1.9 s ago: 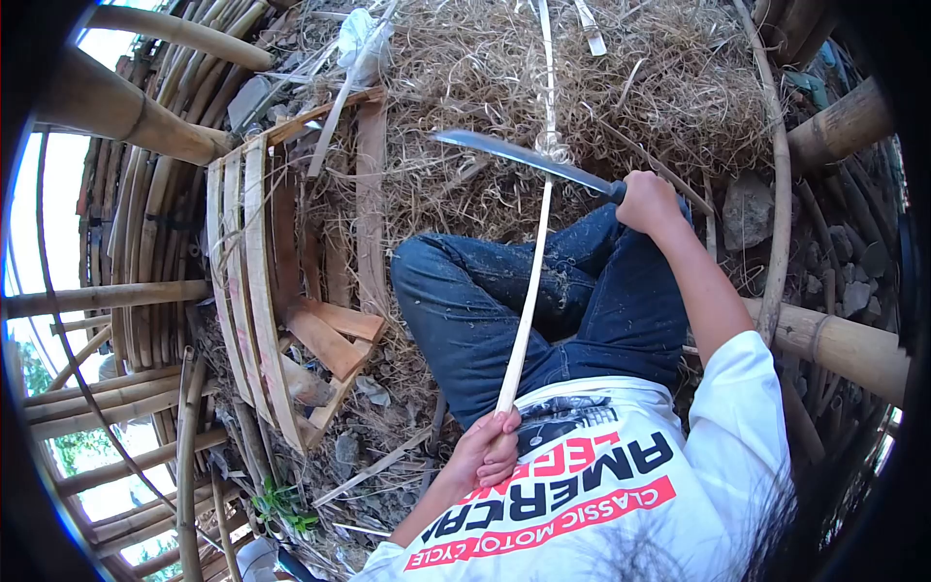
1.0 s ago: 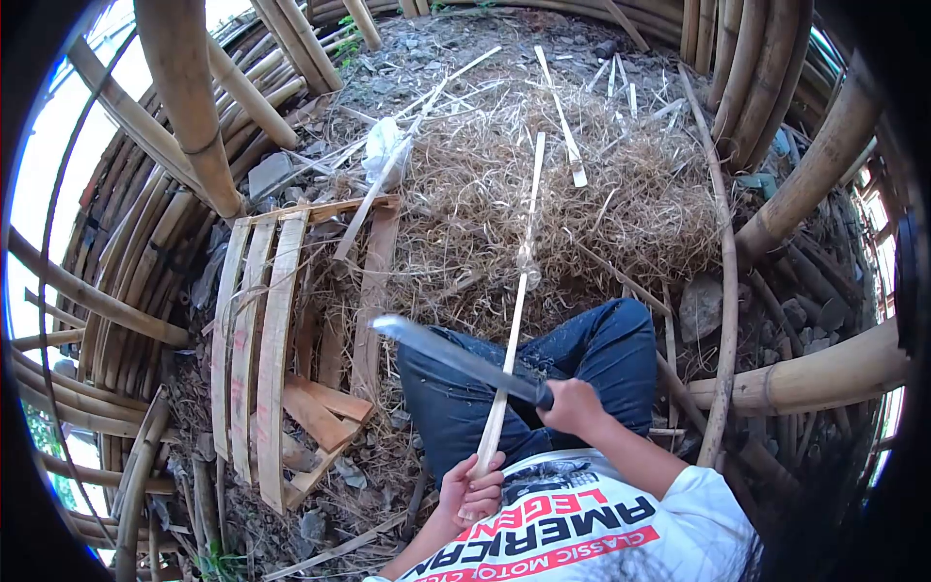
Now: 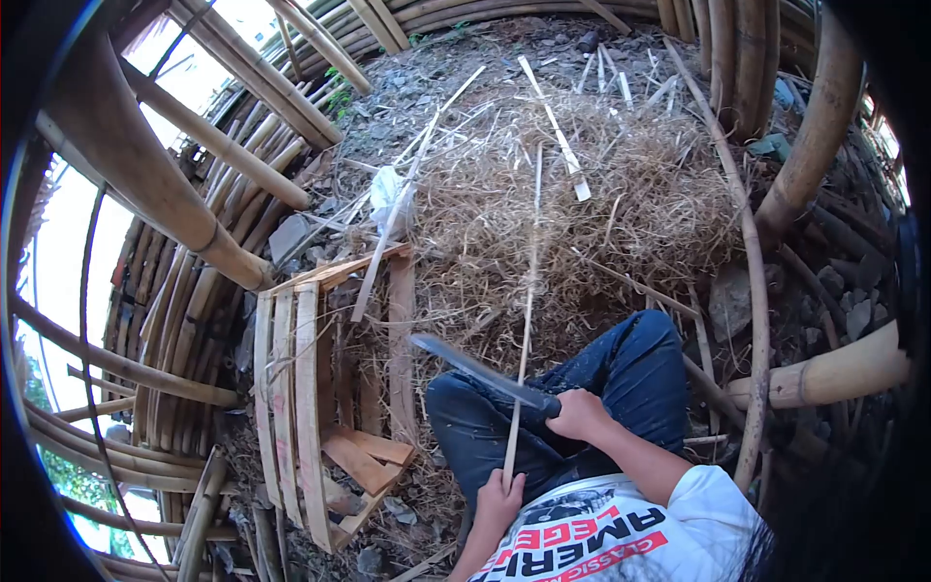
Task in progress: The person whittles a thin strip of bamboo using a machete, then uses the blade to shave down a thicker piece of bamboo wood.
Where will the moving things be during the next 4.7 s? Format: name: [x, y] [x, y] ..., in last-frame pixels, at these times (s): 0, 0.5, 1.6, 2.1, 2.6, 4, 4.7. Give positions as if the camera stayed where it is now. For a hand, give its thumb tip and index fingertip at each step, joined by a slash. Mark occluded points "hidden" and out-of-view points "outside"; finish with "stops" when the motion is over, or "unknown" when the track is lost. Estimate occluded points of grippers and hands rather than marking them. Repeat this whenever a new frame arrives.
machete: [498, 381] [511, 323] [507, 389] [502, 409] [535, 323] [533, 352] [498, 385]
left hand: [521, 471]/[510, 478] [513, 464]/[510, 474] [510, 465]/[511, 470] [511, 464]/[513, 470] [523, 466]/[512, 472] [497, 475]/[504, 482] [516, 510]/[520, 498]
right hand: [550, 417]/[559, 407] [553, 372]/[562, 370] [574, 402]/[584, 390] [565, 438]/[576, 426] [573, 379]/[588, 370] [566, 421]/[566, 413] [590, 393]/[581, 380]

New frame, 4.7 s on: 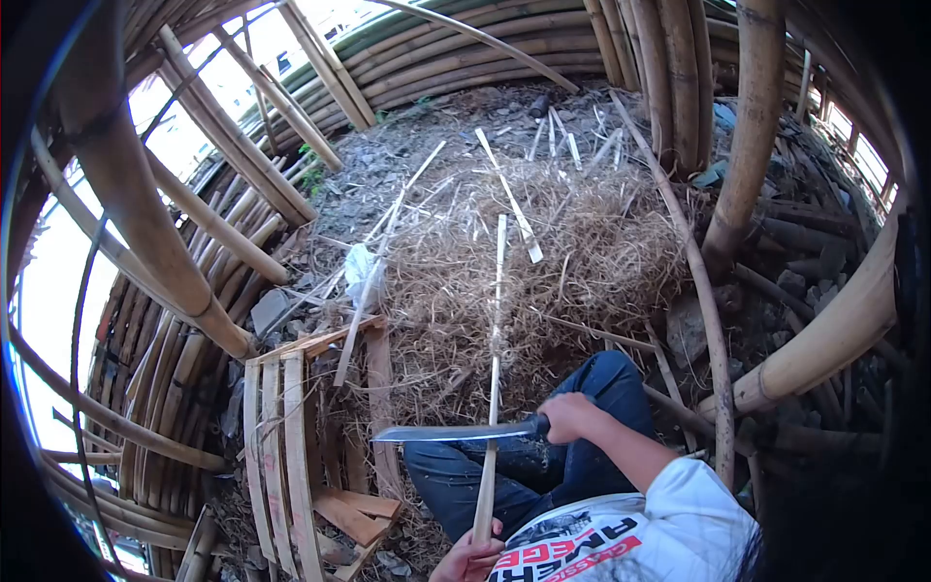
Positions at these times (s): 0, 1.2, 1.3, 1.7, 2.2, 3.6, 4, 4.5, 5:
machete: [470, 432] [489, 350] [487, 353] [466, 413] [489, 349] [457, 409] [455, 412] [478, 363] [468, 372]
long bamboo strip: [496, 371] [485, 368] [485, 370] [484, 358] [487, 374] [492, 360] [496, 355] [495, 352] [491, 359]
left hand: [495, 536]/[499, 526] [496, 509]/[491, 502] [493, 506]/[488, 501] [501, 491]/[486, 490] [499, 525]/[488, 512] [508, 504]/[495, 489] stops
right hand: [554, 430]/[546, 420] [541, 384]/[546, 378] [539, 393]/[542, 387] [544, 441]/[540, 431] [537, 398]/[542, 391] [528, 444]/[528, 438] [513, 461]/[512, 452] [521, 411]/[523, 410] [533, 403]/[535, 398]

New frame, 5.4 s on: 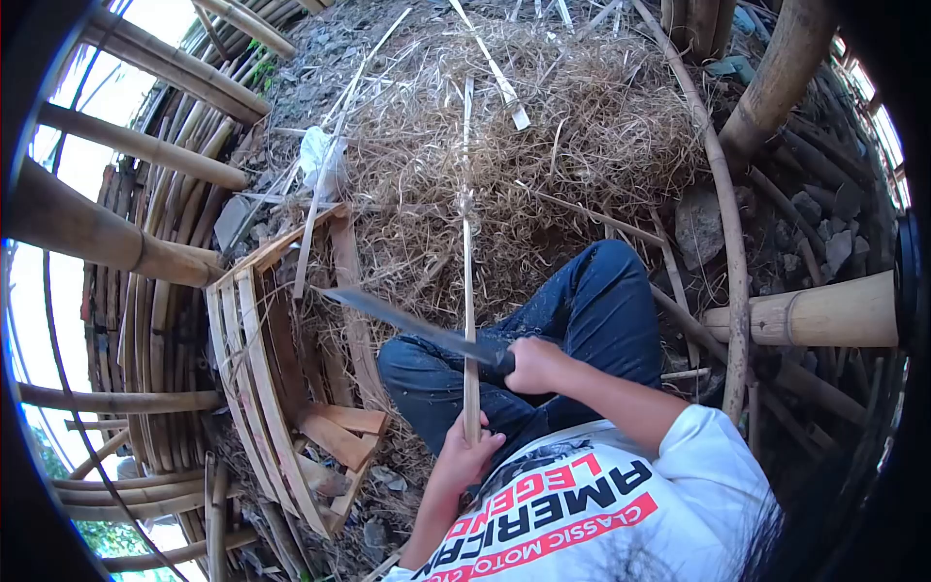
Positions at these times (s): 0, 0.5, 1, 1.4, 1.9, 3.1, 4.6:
machete: [431, 332] [446, 261] [436, 339] [451, 258] [423, 313] [457, 373] [425, 401]
long bamboo strip: [468, 265] [461, 294] [468, 301] [471, 305] [457, 301] [427, 328] [455, 323]
left hand: [504, 433]/[486, 417] [498, 468]/[483, 453] [492, 466]/[491, 466] [487, 464]/[488, 465] [469, 472]/[465, 467] [427, 452]/[419, 456] [461, 450]/[451, 456]
right hand: [517, 373]/[518, 366] [522, 299]/[528, 289] [528, 354]/[528, 342] [516, 306]/[522, 296] [512, 335]/[516, 323] [485, 411]/[504, 401] [497, 421]/[527, 400]

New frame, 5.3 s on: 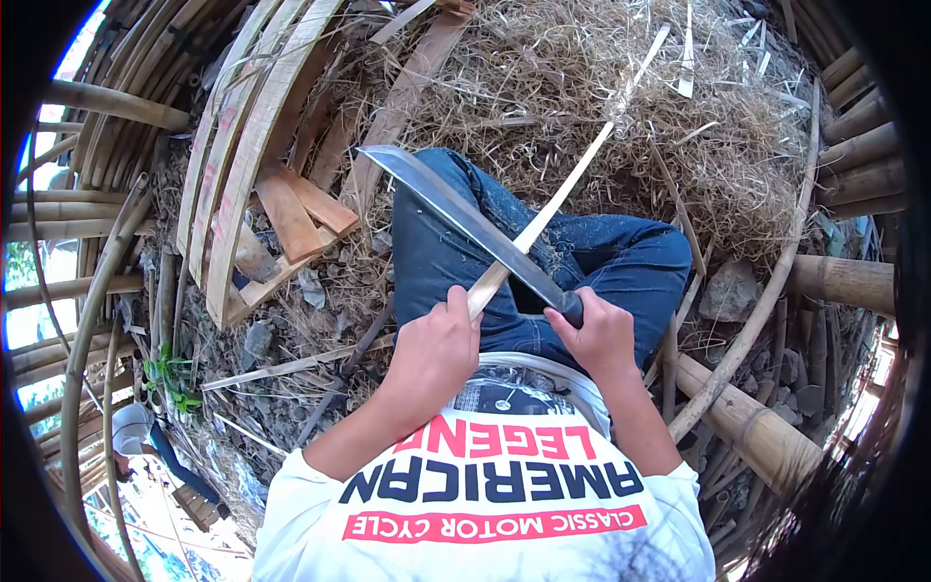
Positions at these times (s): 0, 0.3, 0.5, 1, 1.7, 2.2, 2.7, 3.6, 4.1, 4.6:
machete: [480, 228] [464, 232] [495, 218] [490, 202] [482, 211] [456, 227] [464, 241] [471, 235] [459, 242] [471, 217]
long bamboo strip: [569, 182] [571, 182] [571, 180] [569, 178] [557, 193] [548, 207] [543, 217] [534, 225] [534, 232] [529, 222]
right hand: [544, 306]/[578, 305] [532, 314]/[569, 313] [553, 296]/[585, 302] [555, 284]/[582, 296] [538, 291]/[568, 301] [531, 291]/[559, 300] [534, 298]/[568, 301] [531, 296]/[565, 299] [533, 300]/[566, 302] [534, 284]/[566, 290]

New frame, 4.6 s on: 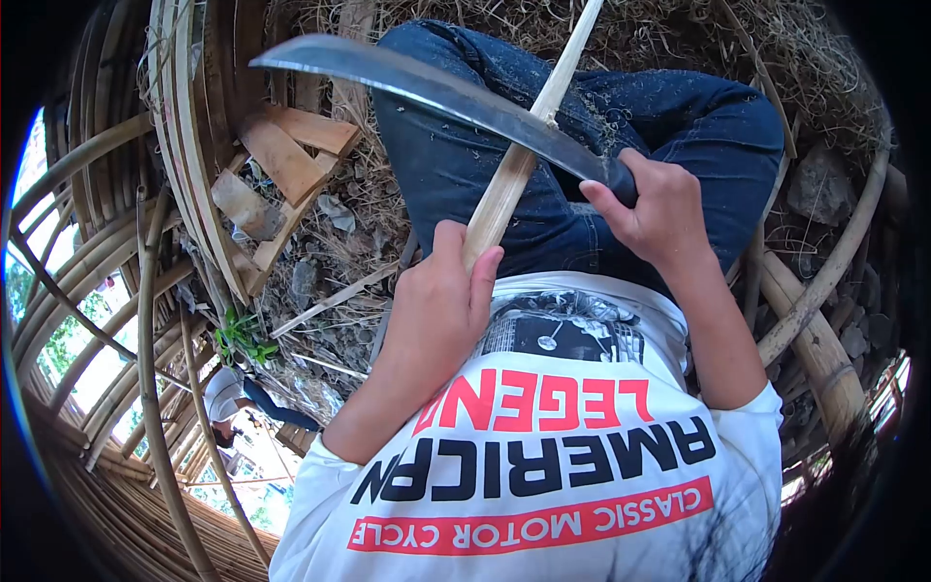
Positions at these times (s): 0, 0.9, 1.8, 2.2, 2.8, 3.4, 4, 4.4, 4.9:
machete: [465, 102] [483, 109] [543, 41] [479, 101] [511, 81] [511, 71] [506, 64] [509, 57] [509, 74]
long bamboo strip: [551, 96] [567, 99] [567, 101] [578, 99] [590, 103] [587, 93] [584, 87] [573, 114] [584, 89]
left hand: [488, 245]/[467, 245] [505, 258]/[478, 251] [495, 266]/[474, 262] [496, 272]/[487, 282] [504, 272]/[497, 290] [498, 270]/[484, 286] [484, 274]/[477, 291] [486, 279]/[477, 294] [484, 284]/[474, 300]
right hand: [577, 186]/[627, 187] [589, 178]/[636, 176] [601, 125]/[643, 143] [578, 170]/[634, 168] [609, 170]/[653, 172] [607, 142]/[651, 150] [604, 131]/[649, 138] [605, 129]/[650, 133] [601, 138]/[648, 140]

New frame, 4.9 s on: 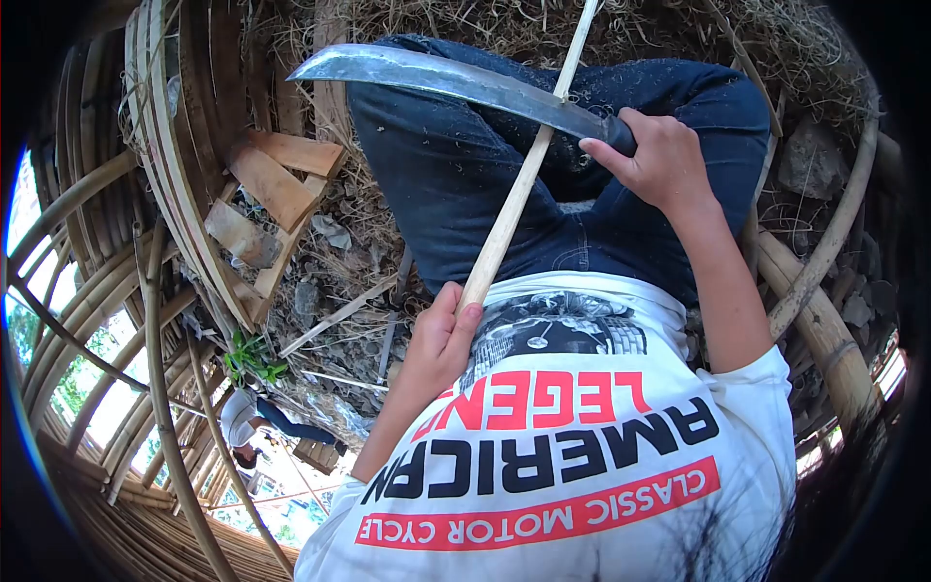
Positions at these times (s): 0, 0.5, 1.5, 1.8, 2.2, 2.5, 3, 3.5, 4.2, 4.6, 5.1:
machete: [483, 86] [482, 92] [469, 146] [449, 166] [444, 168] [445, 162] [416, 220] [417, 237] [435, 180] [436, 183] [440, 154]
long bamboo strip: [560, 93] [560, 94] [532, 122] [523, 125] [527, 130] [528, 127] [530, 127] [545, 139] [531, 144] [528, 150] [527, 150]
left hand: [477, 298]/[469, 313] [475, 309]/[466, 322] [473, 317]/[463, 315] [474, 317]/[465, 314] [484, 317]/[474, 320] [475, 307]/[476, 314] [477, 297]/[479, 303] [495, 288]/[502, 265] [489, 295]/[492, 300] stops
right hand: [581, 142]/[630, 137] [581, 146]/[629, 140] [552, 207]/[606, 195] [541, 236]/[592, 223] [534, 233]/[587, 216] [535, 232]/[586, 217] [510, 277]/[564, 258] [505, 289]/[563, 266] [527, 245]/[580, 241] [530, 241]/[580, 234] [535, 220]/[591, 218]

